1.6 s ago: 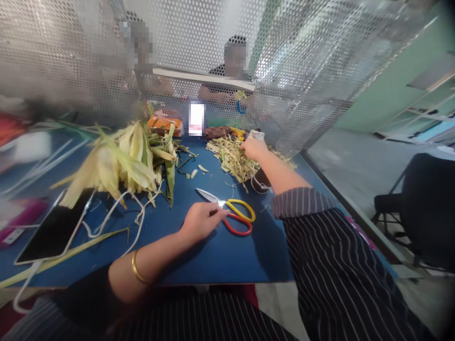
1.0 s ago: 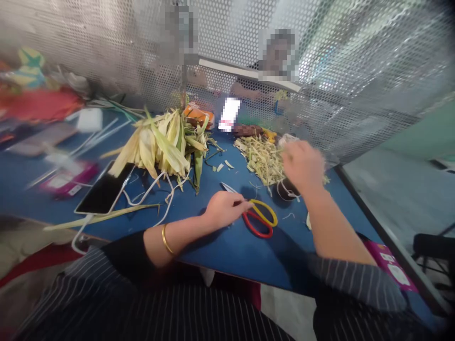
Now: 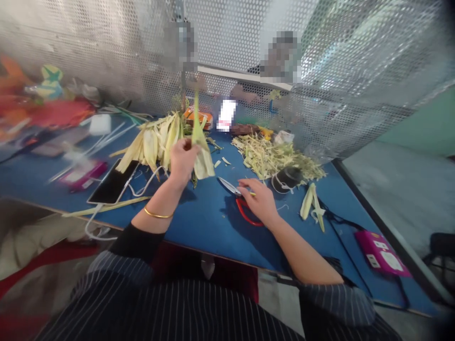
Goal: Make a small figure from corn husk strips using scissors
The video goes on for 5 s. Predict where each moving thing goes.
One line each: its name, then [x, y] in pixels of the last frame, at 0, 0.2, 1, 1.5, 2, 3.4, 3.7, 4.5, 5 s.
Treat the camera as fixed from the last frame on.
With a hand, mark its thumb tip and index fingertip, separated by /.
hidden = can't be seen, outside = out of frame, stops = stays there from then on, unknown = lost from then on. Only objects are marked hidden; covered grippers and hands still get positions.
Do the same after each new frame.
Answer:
scissors with red and yellow handles: [240, 196] [240, 196] [240, 196] [240, 196] [240, 196] [258, 184] [257, 187] [254, 190] [253, 191]
wide pale green corn husk: [200, 147] [233, 171] [231, 175] [247, 169] [242, 180] [218, 158] [220, 158] [224, 163] [224, 161]
left hand: [199, 147]/[197, 144] [233, 166]/[231, 164] [218, 154]/[218, 161] [212, 155]/[204, 140] [241, 180]/[235, 187] [220, 157]/[214, 161] [220, 158]/[215, 163] [224, 158]/[225, 166] [224, 159]/[220, 170]
right hand: [241, 188]/[238, 183] [243, 185]/[238, 182] [243, 189]/[244, 194] [265, 177]/[263, 180] [271, 174]/[263, 179] [253, 190]/[253, 179] [249, 195]/[251, 181] [246, 194]/[248, 184] [246, 196]/[247, 184]

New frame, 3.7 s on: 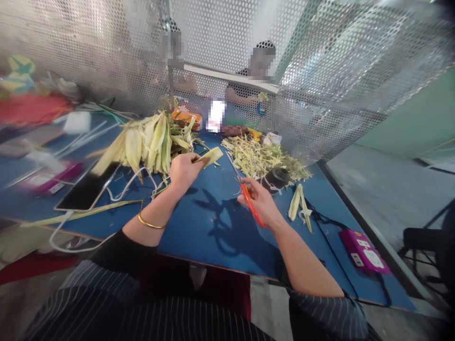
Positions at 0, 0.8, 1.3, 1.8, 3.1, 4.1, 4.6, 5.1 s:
scissors with red and yellow handles: [244, 189] [241, 191] [240, 193] [240, 193] [234, 178] [261, 206] [251, 190] [242, 198]
wide pale green corn husk: [207, 159] [211, 164] [211, 161] [210, 163] [186, 157] [194, 163] [197, 168] [203, 171]
left hand: [207, 158]/[202, 164] [211, 159]/[212, 167] [211, 160]/[208, 171] [212, 160]/[209, 171] [192, 149]/[194, 148] [200, 156]/[203, 155] [204, 160]/[207, 159] [210, 164]/[212, 164]
right hand: [236, 197]/[239, 182] [234, 196]/[236, 185] [234, 198]/[235, 186] [232, 199]/[234, 188] [232, 178]/[230, 174] [262, 213]/[255, 200] [252, 194]/[253, 189] [245, 207]/[252, 192]

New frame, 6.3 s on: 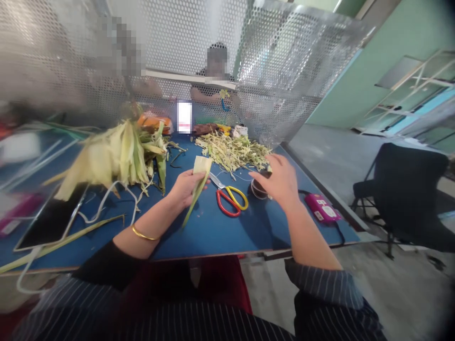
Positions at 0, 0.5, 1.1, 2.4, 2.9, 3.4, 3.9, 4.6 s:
wide pale green corn husk: [200, 180] [208, 188] [209, 192] [207, 197] [205, 197] [205, 195] stops
right hand: [250, 173]/[261, 157] [214, 168]/[215, 173] [214, 171]/[217, 176] [212, 174]/[213, 175] [213, 175]/[212, 176] [213, 173]/[214, 175] [212, 175]/[213, 176] [208, 177]/[214, 179]

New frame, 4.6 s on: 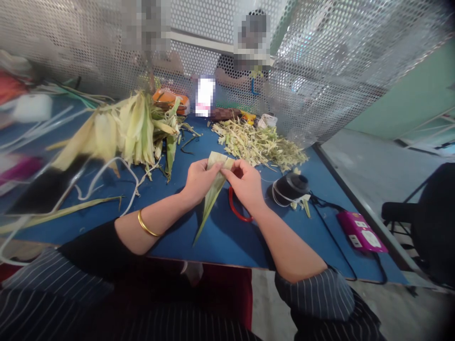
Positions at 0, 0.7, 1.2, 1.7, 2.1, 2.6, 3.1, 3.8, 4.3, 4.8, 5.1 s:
wide pale green corn husk: [214, 189] [216, 182] [219, 184] [215, 184] [219, 182] [218, 172] [218, 163] [219, 160] [225, 160] [213, 154] [211, 150]
narrow corn husk strip: hidden hidden hidden [227, 165] [227, 167] [233, 169] [237, 171] [231, 182] [240, 177] [225, 197] [224, 200]
left hand: [223, 162]/[222, 170] [222, 164]/[220, 174] [225, 166]/[220, 177] [219, 163]/[217, 174] [222, 165]/[220, 175] [222, 163]/[219, 172] [222, 163]/[216, 175] [220, 162]/[211, 175] [225, 166]/[219, 179] [217, 159]/[213, 170] [214, 156]/[209, 168]
right hand: [224, 170]/[229, 174] [229, 168]/[229, 171] [228, 168]/[231, 175] [222, 171]/[227, 177] [228, 169]/[232, 177] [226, 169]/[229, 177] [226, 169]/[229, 170] [227, 171]/[226, 172] [227, 169]/[229, 173] [225, 187]/[220, 184] [223, 193]/[217, 192]

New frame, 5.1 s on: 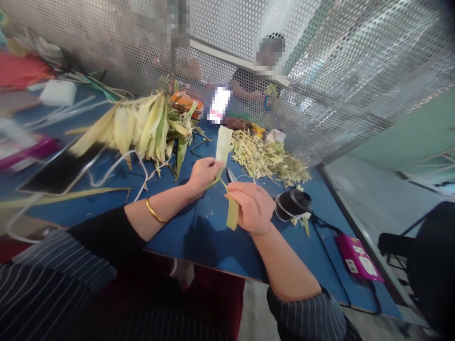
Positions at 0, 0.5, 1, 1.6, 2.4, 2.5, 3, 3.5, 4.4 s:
wide pale green corn husk: [222, 155] [212, 148] [223, 152] [234, 195] [225, 200] stops
narrow corn husk strip: [232, 205] [236, 235] [220, 196] [215, 225] stops
left hand: [224, 162]/[217, 173] [215, 156]/[211, 165] [225, 157]/[219, 169] [240, 170]/[238, 174] [236, 172]/[235, 179] [236, 172]/[234, 180] [234, 173]/[233, 180] [236, 169]/[232, 176] [236, 168]/[233, 175]
right hand: [230, 198]/[225, 197] [230, 234]/[231, 240] [226, 180]/[228, 176] [242, 172]/[243, 174] [239, 173]/[239, 175] [239, 174]/[239, 176] [239, 175]/[238, 179] [236, 174]/[237, 178] [235, 176]/[237, 179]

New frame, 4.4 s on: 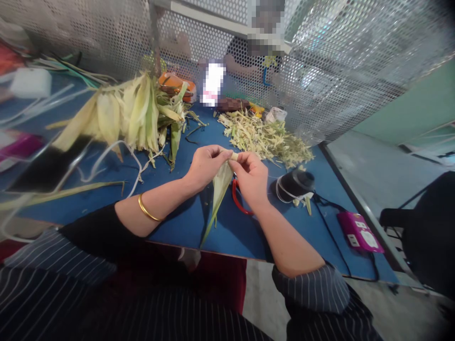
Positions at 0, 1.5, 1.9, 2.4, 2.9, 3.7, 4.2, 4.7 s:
wide pale green corn husk: [221, 186] [218, 181] [219, 170] [226, 150] [229, 149] [215, 139] [199, 129] [207, 127]
narrow corn husk strip: hidden [229, 164] [230, 158] [234, 165] [242, 167] [236, 216] [272, 186] [220, 186]
left hand: [233, 151]/[231, 160] [225, 150]/[218, 162] [224, 143]/[220, 156] [229, 151]/[217, 164] [230, 149]/[223, 163] [217, 141]/[212, 150] [202, 130]/[200, 140] [212, 133]/[209, 144]
right hand: [233, 160]/[235, 163] [226, 168]/[228, 168] [226, 166]/[230, 172] [234, 165]/[231, 166] [230, 164]/[229, 167] [226, 195]/[222, 200] [242, 180]/[240, 180] [220, 175]/[220, 174]

